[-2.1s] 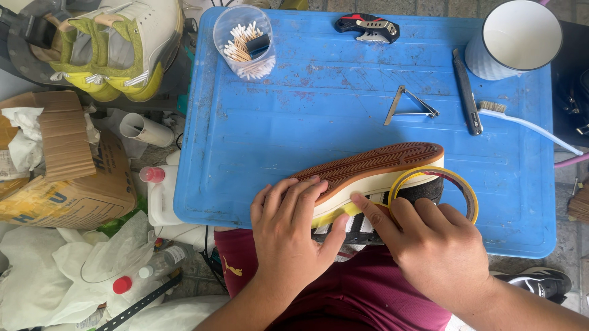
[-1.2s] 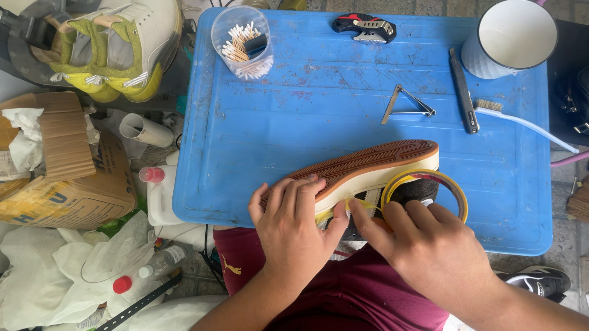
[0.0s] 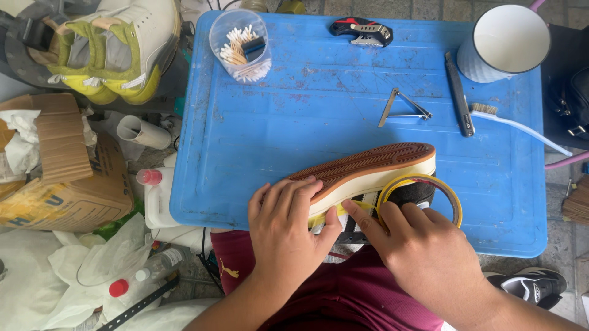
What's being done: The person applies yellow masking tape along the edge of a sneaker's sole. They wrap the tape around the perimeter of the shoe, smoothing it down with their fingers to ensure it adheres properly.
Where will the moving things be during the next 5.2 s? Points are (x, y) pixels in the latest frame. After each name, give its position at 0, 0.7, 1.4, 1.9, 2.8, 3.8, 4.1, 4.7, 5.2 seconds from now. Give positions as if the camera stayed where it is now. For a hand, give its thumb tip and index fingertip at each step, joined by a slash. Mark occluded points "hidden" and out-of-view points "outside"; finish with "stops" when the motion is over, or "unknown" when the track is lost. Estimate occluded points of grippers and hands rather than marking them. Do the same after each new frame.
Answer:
yellow masking tape roll: (420, 206) (421, 205) (418, 205) (419, 207) (413, 204) (417, 229) (414, 236) (413, 231) (412, 226)
left hand: (332, 206)/(318, 184) (338, 210)/(329, 187) (337, 207)/(326, 186) (342, 205)/(327, 188) (353, 197)/(341, 177) (350, 207)/(341, 186) (351, 205)/(342, 188) (352, 201)/(341, 185) (355, 194)/(340, 182)
right hand: (389, 239)/(351, 199) (392, 238)/(363, 201) (384, 231)/(361, 197) (399, 238)/(361, 204) (416, 238)/(429, 215) (369, 254)/(459, 212) (367, 257)/(445, 229) (366, 244)/(443, 225) (363, 241)/(438, 222)

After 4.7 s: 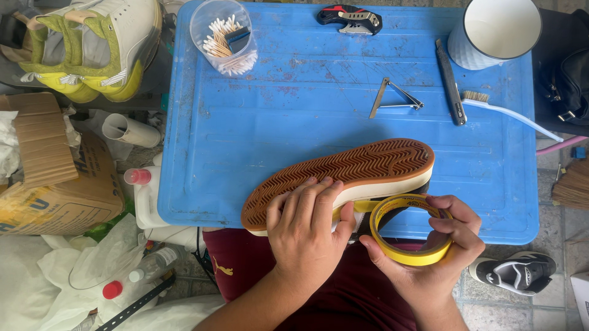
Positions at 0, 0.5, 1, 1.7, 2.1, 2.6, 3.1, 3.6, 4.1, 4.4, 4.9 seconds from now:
yellow masking tape roll: (410, 229) (409, 224) (409, 224) (409, 222) (411, 223) (423, 217) (444, 210) (448, 210) stops
left hand: (347, 199)/(335, 184) (350, 192)/(334, 180) (320, 212)/(331, 183) (333, 208)/(333, 178) (360, 197)/(344, 167) stops
right hand: (362, 242)/(441, 223) (359, 239)/(436, 219) (359, 240)/(437, 218) (359, 238)/(435, 215) (362, 239)/(439, 218) (375, 228)/(452, 215) (391, 203)/(476, 208) (391, 198)/(484, 211) (392, 196)/(484, 211) (392, 193)/(484, 209) (395, 192)/(483, 208)

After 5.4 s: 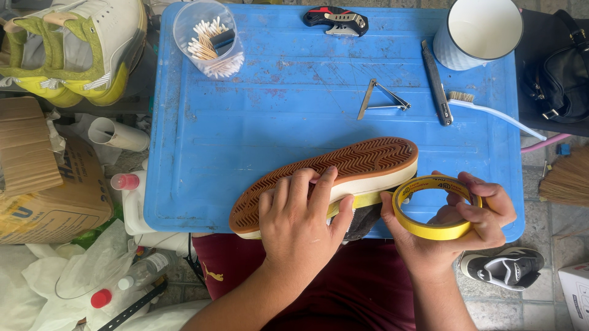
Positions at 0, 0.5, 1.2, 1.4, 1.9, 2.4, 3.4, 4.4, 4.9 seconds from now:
yellow masking tape roll: (437, 207) (440, 200) (437, 194) (436, 195) (438, 196) (436, 197) (434, 193) (434, 197) (446, 184)
left hand: (346, 194)/(329, 170) (365, 190)/(351, 159) (349, 188)/(350, 156) (337, 193)/(347, 157) (336, 193)/(346, 157) (297, 214)/(307, 179) (340, 191)/(331, 164) (376, 186)/(373, 148) (375, 183)/(373, 151)
right hand: (382, 193)/(469, 210) (381, 192)/(471, 196) (380, 189)/(466, 186) (380, 188)/(464, 189) (382, 190)/(467, 191) (381, 191)/(464, 192) (380, 187)/(463, 187) (382, 203)/(466, 190) (397, 184)/(472, 180)

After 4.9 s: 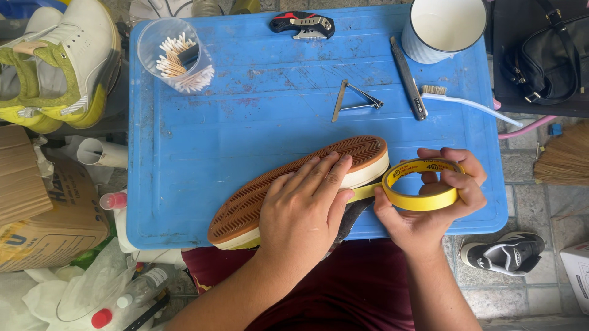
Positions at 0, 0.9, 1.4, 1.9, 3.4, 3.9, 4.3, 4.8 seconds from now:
black sneaker with gum sole: (301, 195) (301, 195) (301, 195) (301, 195) (279, 202) stops
yellow masking tape roll: (422, 184) (424, 181) (424, 178) (424, 176) (404, 226) (410, 216) (411, 214) (412, 212)
left hand: (349, 189)/(345, 157) (349, 188)/(343, 156) (350, 188)/(344, 156) (350, 194)/(342, 156) (346, 224)/(351, 177) stops
right hand: (376, 187)/(447, 178) (377, 181)/(446, 175) (378, 179)/(445, 171) (378, 178)/(446, 170) (370, 245)/(430, 226) (375, 227)/(431, 216) (364, 219)/(431, 212) (366, 212)/(430, 211)

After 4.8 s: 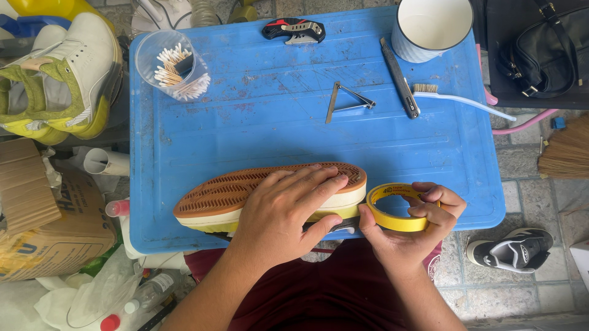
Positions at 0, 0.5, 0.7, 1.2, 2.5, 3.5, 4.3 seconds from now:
black sneaker with gum sole: (272, 202) (272, 203) (272, 203) (270, 203) (260, 222) (270, 217) (252, 246)
yellow masking tape roll: (402, 207) (403, 206) (404, 205) (400, 201) (397, 204) (403, 214) (396, 231)
left hand: (341, 218)/(341, 176) (340, 218)/(341, 176) (341, 218)/(341, 176) (334, 213)/(339, 175) (219, 236)/(221, 195) (356, 245)/(361, 173) (330, 279)/(344, 192)
right hand: (359, 209)/(420, 205) (361, 208)/(420, 207) (361, 206)/(420, 205) (360, 204)/(416, 200) (364, 212)/(412, 195) (376, 230)/(429, 203) (348, 238)/(425, 222)

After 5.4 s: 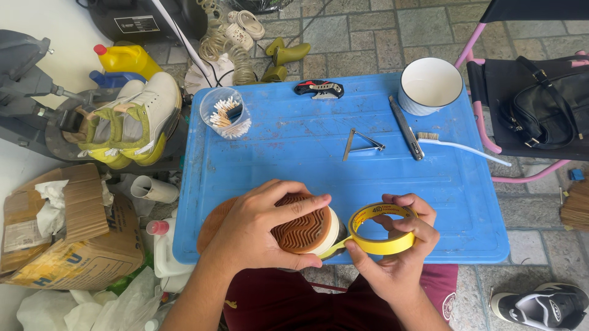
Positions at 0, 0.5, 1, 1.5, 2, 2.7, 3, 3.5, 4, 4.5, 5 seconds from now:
black sneaker with gum sole: (273, 228) (271, 231) (272, 230) (272, 231) (271, 233) (270, 237) (271, 236) (273, 231) (274, 227) (287, 225) (305, 217)
yellow masking tape roll: (383, 228) (377, 229) (379, 227) (376, 224) (373, 224) (366, 223) (367, 221) (370, 213) (368, 210) (390, 223) (408, 245)
left hand: (317, 267)/(329, 202) (312, 264)/(329, 205) (311, 262)/(330, 202) (308, 264)/(329, 204) (308, 267)/(328, 207) (305, 271)/(327, 214) (307, 266)/(331, 212) (321, 248)/(337, 200) (318, 246)/(337, 200) (327, 266)/(359, 221) (337, 281)/(363, 232)
right hand: (348, 241)/(399, 220) (345, 243)/(392, 217) (346, 239)/(396, 217) (344, 238)/(392, 215) (343, 239)/(388, 213) (341, 240)/(379, 211) (341, 239)/(379, 209) (335, 238)/(385, 200) (362, 230)/(386, 197) (371, 249)/(405, 186) (373, 279)/(438, 210)

